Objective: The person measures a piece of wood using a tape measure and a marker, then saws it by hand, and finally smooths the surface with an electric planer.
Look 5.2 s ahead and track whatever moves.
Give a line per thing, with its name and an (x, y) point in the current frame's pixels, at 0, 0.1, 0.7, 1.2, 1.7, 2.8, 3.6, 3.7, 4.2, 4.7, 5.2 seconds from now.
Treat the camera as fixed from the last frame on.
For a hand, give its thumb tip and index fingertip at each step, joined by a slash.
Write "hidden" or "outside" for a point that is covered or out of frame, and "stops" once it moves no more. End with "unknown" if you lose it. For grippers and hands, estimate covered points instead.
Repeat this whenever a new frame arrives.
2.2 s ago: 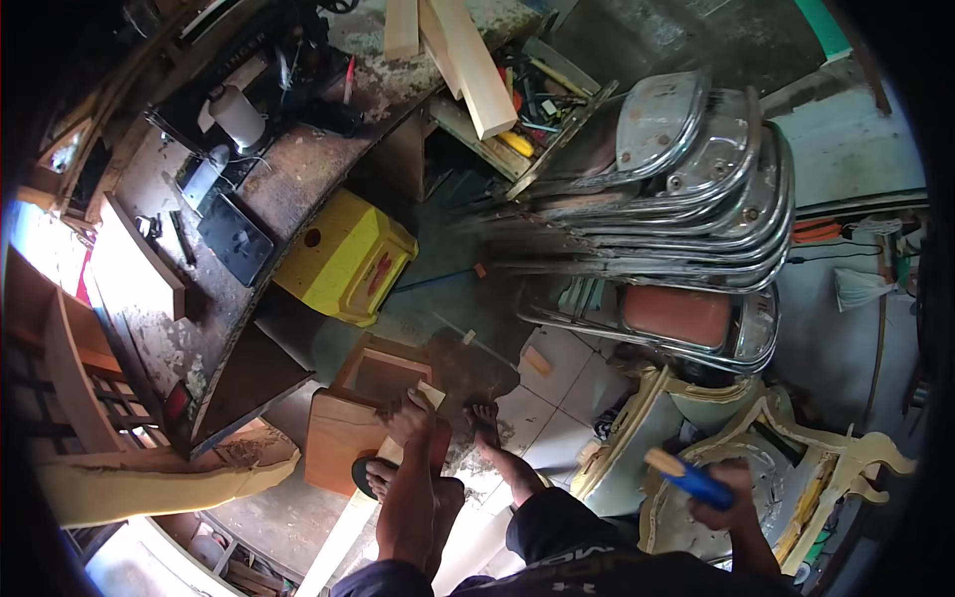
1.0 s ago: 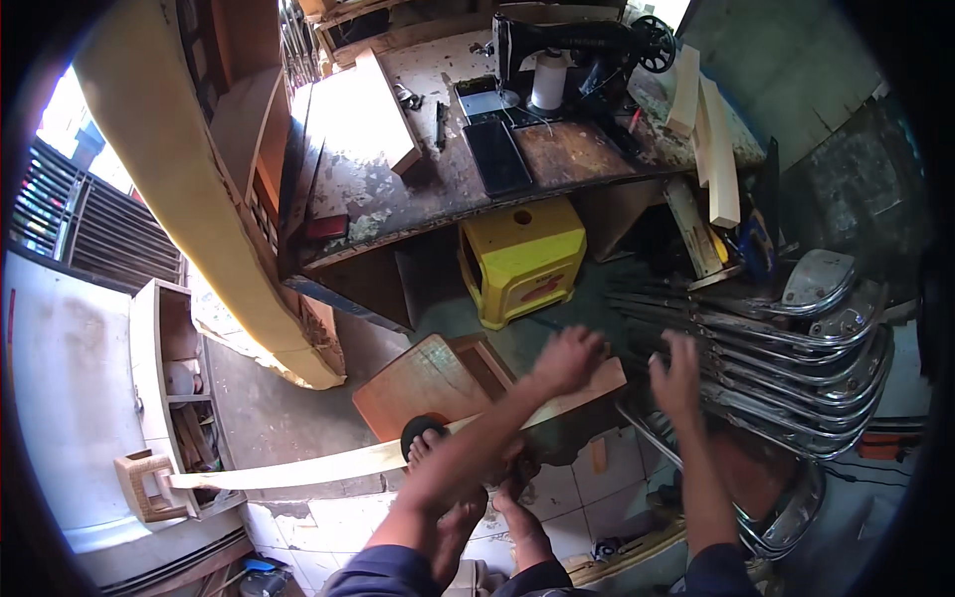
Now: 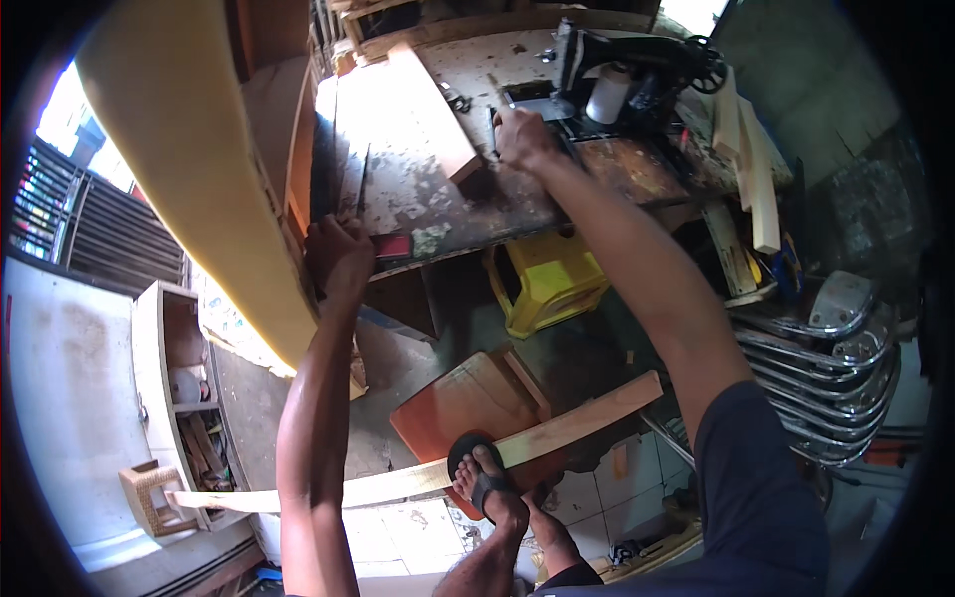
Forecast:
black marker pen: (501, 94) (495, 99) (555, 416) (505, 579) (497, 507) (453, 505) hidden hidden hidden hidden hidden
pink tape measure with yellow blade: hidden hidden (457, 480) (457, 480) (457, 480) (458, 500) (480, 502) (486, 492) (489, 491) (489, 480) (483, 479)
left hand: (351, 229)/(333, 226) (371, 260)/(355, 243) (464, 548)/(462, 543) (368, 531)/(370, 525) (466, 484)/(458, 473) (447, 491)/(449, 489) (375, 434)/(382, 439) (399, 423)/(402, 426) (417, 407)/(416, 405) (421, 398)/(422, 397) (416, 398)/(416, 396)
right hand: (493, 136)/(495, 134) (466, 126)/(471, 117) (583, 405)/(577, 399) (540, 551)/(535, 551) (518, 500)/(512, 494) (453, 507)/(462, 492) (474, 502)/(477, 493) (480, 492)/(484, 490) (479, 482)/(481, 483) (475, 476)/(477, 477) (471, 473)/(473, 479)

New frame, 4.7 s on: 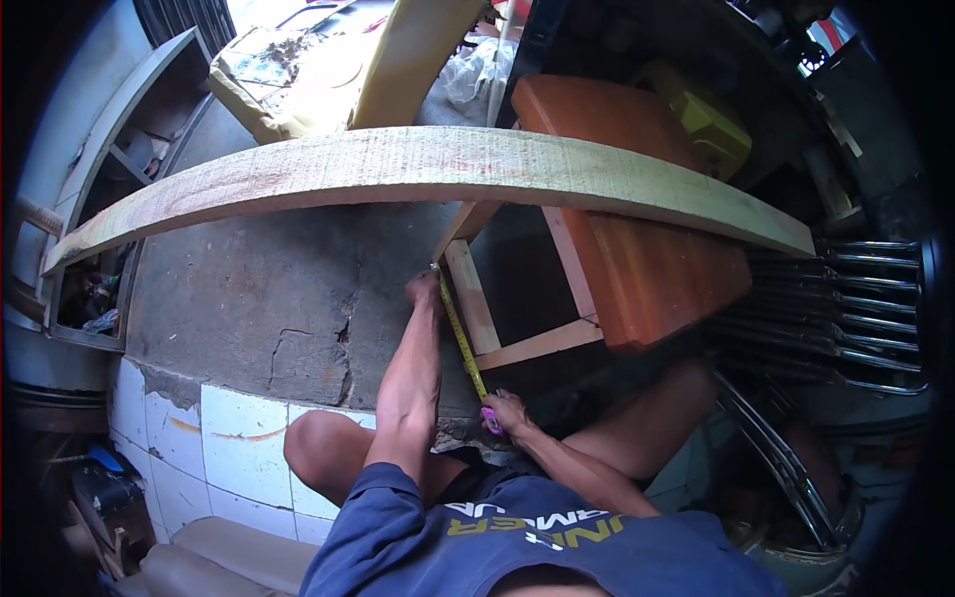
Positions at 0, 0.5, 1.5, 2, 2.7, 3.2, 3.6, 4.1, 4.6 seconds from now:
black marker pen: hidden hidden hidden hidden (451, 438) (743, 320) (783, 297) (844, 267) (783, 187)
pink tape measure with yellow blade: (491, 419) (484, 412) (494, 414) (489, 414) (448, 463) (634, 315) (691, 195) (664, 208) (664, 231)
left hand: (434, 268)/(433, 271) (432, 259)/(430, 261) (442, 261)/(440, 262) (438, 260)/(437, 263) (338, 372)/(348, 366) (668, 309)/(620, 315) (744, 192)/(713, 195) (723, 207)/(686, 199) (722, 207)/(689, 201)
right hand: (484, 396)/(483, 401) (479, 390)/(475, 404) (485, 394)/(483, 406) (482, 394)/(481, 406) (437, 445)/(430, 436) (747, 296)/(727, 309) (783, 279)/(767, 280) (864, 258)/(825, 246) (755, 187)/(756, 190)

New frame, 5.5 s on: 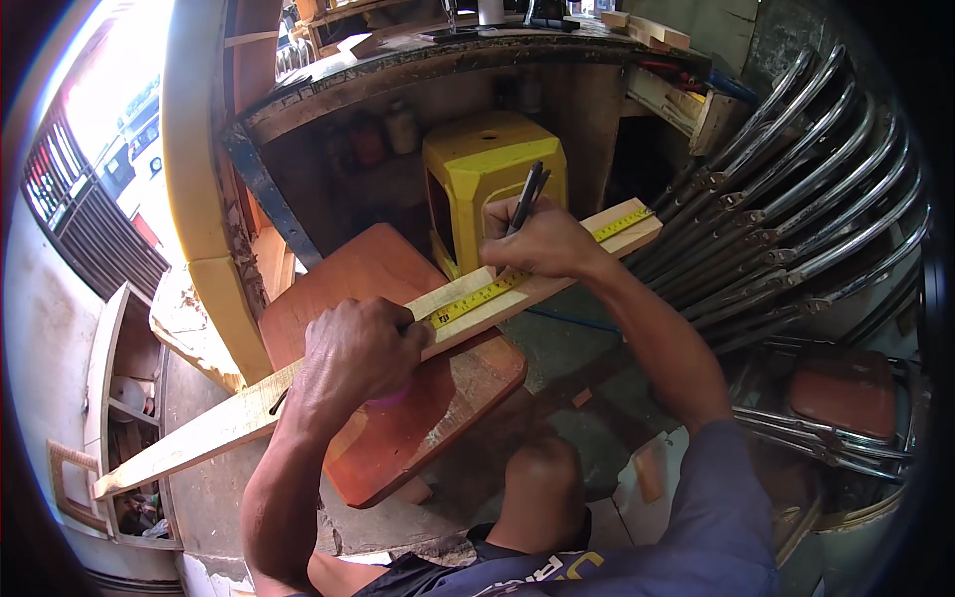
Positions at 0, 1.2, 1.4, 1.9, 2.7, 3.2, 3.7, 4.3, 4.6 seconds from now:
black marker pen: (525, 201) (528, 210) (528, 209) (526, 212) (556, 200) (566, 196) (577, 192) (563, 203) (489, 221)
pink tape measure with yellow blade: (388, 391) (389, 396) (389, 397) (382, 400) (377, 400) (221, 451) (198, 466) stops
right hand: (489, 251)/(517, 247) (487, 256)/(519, 253) (485, 257)/(520, 252) (484, 256)/(515, 252) (495, 224)/(517, 239) (501, 210)/(522, 225) (520, 195)/(535, 213) (494, 199)/(501, 216) (425, 226)/(442, 218)

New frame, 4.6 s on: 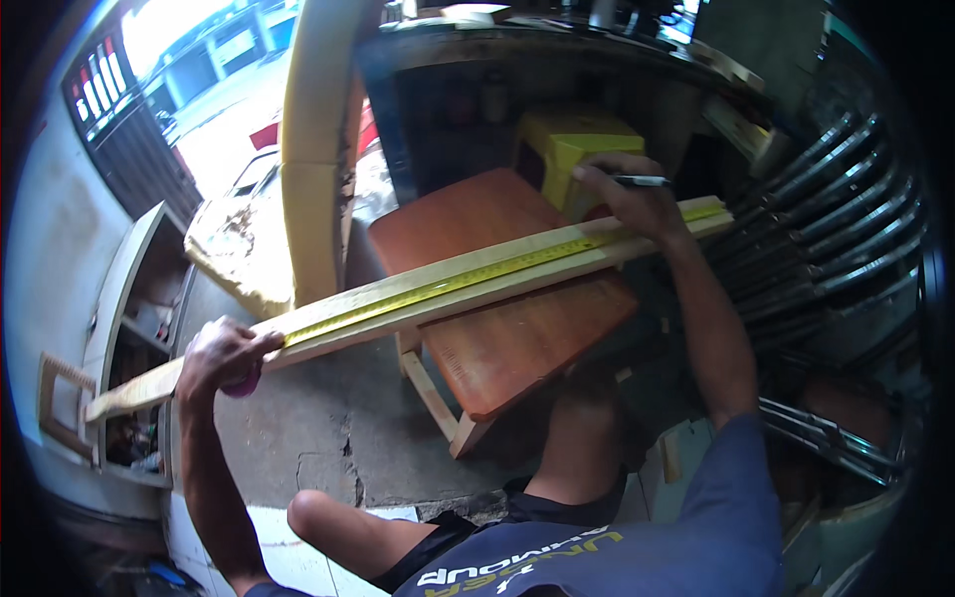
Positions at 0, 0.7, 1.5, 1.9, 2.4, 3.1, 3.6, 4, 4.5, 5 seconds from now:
black marker pen: (630, 181) (719, 179) (687, 188) (694, 203) (672, 194) (631, 267) (585, 348) (548, 387) (578, 257) (596, 192)
pink tape measure with yellow blade: (240, 381) (233, 375) (232, 383) (226, 393) (233, 371) (249, 411) (370, 547) (356, 547) (275, 451) (247, 361)
left hand: (278, 338)/(256, 357) (264, 334)/(244, 360) (272, 340)/(247, 371) (266, 353)/(241, 380) (272, 329)/(248, 360) (262, 343)/(259, 380) (390, 512)/(389, 523) (376, 513)/(375, 528) (304, 389)/(294, 426) (283, 309)/(265, 336)
right hand: (582, 170)/(584, 170) (665, 151)/(652, 159) (636, 170)/(630, 177) (651, 184)/(642, 195) (612, 181)/(611, 192) (548, 221)/(543, 219) (546, 281)/(553, 294) (494, 323)/(517, 330) (551, 217)/(566, 234) (524, 150)/(517, 177)

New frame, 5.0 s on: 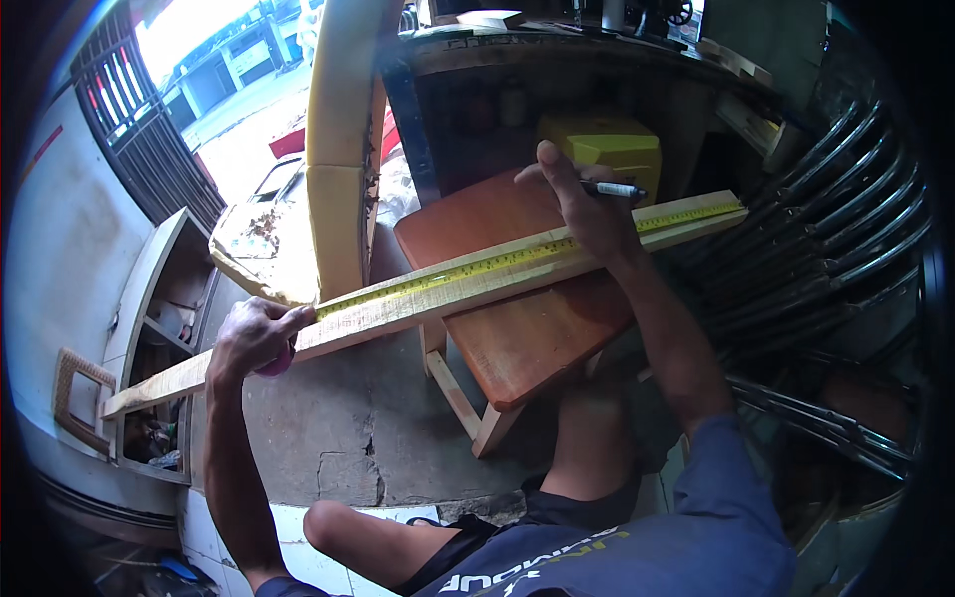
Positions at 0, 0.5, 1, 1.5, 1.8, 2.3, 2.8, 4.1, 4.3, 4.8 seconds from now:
black marker pen: (606, 190) (520, 213) (511, 219) (514, 219) (513, 222) (514, 228) (570, 402) (493, 494) (505, 482) (500, 480)
pink tape measure with yellow blade: (275, 360) (288, 372) (288, 382) (287, 386) (283, 389) (286, 387) (341, 489) (517, 468) (522, 464) (518, 460)
left hand: (311, 310)/(292, 336) (325, 327)/(300, 351) (326, 327)/(309, 345) (325, 329)/(303, 350) (322, 329)/(305, 351) (323, 331)/(304, 351) (362, 434)/(357, 459) (490, 455)/(505, 466) (490, 448)/(506, 461) (484, 445)/(498, 455)
right hand: (536, 153)/(532, 180) (468, 248)/(483, 244) (464, 250)/(498, 249) (470, 250)/(502, 250) (470, 252)/(501, 250) (470, 253)/(501, 252) (513, 413)/(520, 386) (509, 490)/(496, 480) (510, 485)/(504, 475) (500, 485)/(498, 472)

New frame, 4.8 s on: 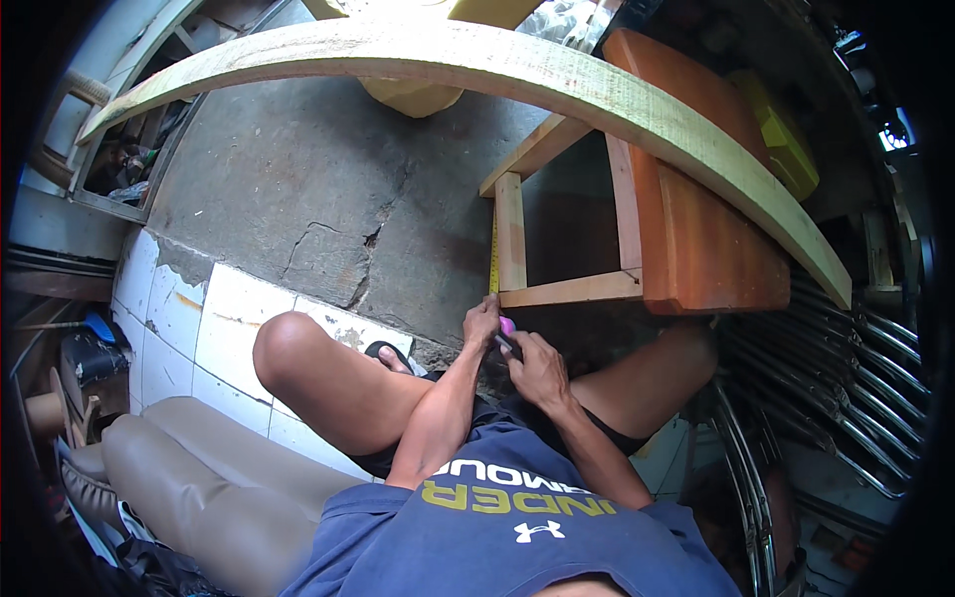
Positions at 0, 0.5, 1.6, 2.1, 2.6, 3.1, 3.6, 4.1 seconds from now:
long pale wooden plank: (477, 55) (477, 55) (530, 95) (534, 114) (539, 133) stops
black marker pen: (507, 346) (510, 331) hidden (768, 354) (660, 388) (651, 395) hidden hidden
pink tape measure with yellow blade: (506, 325) (492, 332) (653, 377) stops
metal try square with red handle: hidden hidden hidden outside outside (756, 39) (762, 148) (702, 239)
left hand: (492, 293)/(496, 310) (473, 300)/(486, 311) (676, 160)/(668, 82) (746, 154)/(732, 105) outside unknown
right hand: (505, 352)/(509, 337) (494, 340)/(511, 320) (789, 344)/(801, 343) (776, 343)/(770, 339) (654, 406)/(651, 408) (647, 399)/(641, 402) unknown

